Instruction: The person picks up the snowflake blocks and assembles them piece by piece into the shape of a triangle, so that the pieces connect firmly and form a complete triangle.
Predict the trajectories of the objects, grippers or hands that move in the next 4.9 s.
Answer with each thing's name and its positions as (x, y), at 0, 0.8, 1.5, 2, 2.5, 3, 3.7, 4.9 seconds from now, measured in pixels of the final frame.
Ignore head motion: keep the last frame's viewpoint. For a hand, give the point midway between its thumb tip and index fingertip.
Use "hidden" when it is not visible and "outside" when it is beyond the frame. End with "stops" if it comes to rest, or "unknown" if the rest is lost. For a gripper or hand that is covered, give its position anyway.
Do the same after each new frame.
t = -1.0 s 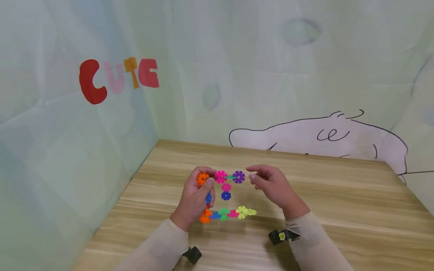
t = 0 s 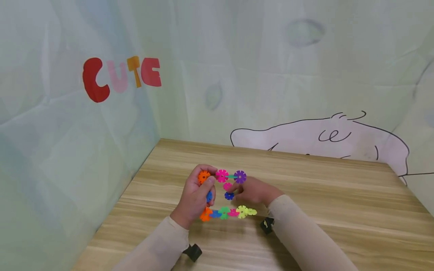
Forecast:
dark blue snowflake block: (229, 196) (241, 195) (253, 176) (254, 177) (253, 182) (251, 181) (251, 179) (249, 178)
pink snowflake block: (228, 187) (228, 187) (228, 187) (228, 187) (228, 187) (228, 187) (228, 187) (239, 192)
left hand: (208, 173) (207, 172) (207, 173) (211, 178) (216, 181) (214, 178) (212, 177) (211, 175)
right hand: (222, 197) (231, 197) (242, 176) (243, 178) (241, 182) (241, 178) (230, 182) (230, 194)

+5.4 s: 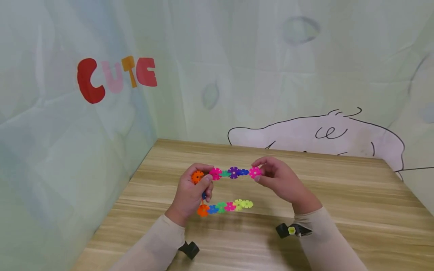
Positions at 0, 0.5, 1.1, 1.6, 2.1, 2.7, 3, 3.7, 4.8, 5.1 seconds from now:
multicolored snowflake block assembly: (216, 174) (216, 174) (218, 177) (212, 170) (216, 171) (225, 175) (229, 178) (231, 181) stops
dark blue snowflake block: (243, 172) (245, 173) (247, 178) (239, 165) (243, 164) (252, 164) stops
pink snowflake block: (255, 173) (257, 172) (255, 175) (249, 162) (254, 160) (261, 159) stops
left hand: (206, 172) (206, 172) (208, 175) (202, 168) (206, 168) (215, 175) (218, 179) (222, 181) (224, 183) (225, 184)
right hand: (244, 172) (246, 171) (244, 173) (241, 173) (241, 170) (249, 162) stops

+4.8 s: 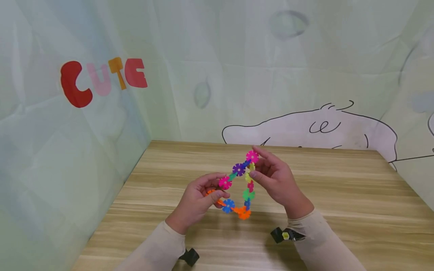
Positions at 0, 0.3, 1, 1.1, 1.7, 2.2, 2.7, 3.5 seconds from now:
multicolored snowflake block assembly: (225, 183) (226, 184) (220, 179) (215, 175) (210, 170) (216, 169) (228, 183) (233, 202)
dark blue snowflake block: (245, 164) (247, 165) (239, 158) (231, 152) (222, 145) (228, 146) (237, 162) (241, 185)
pink snowflake block: (252, 157) (254, 158) (245, 151) (236, 144) (225, 137) (231, 138) (239, 155) (243, 181)
left hand: (218, 183) (219, 184) (213, 177) (208, 174) (203, 169) (210, 175) (219, 191) (224, 210)
right hand: (243, 159) (243, 161) (241, 159) (238, 164) (227, 180) (232, 179) (243, 192) (247, 208)

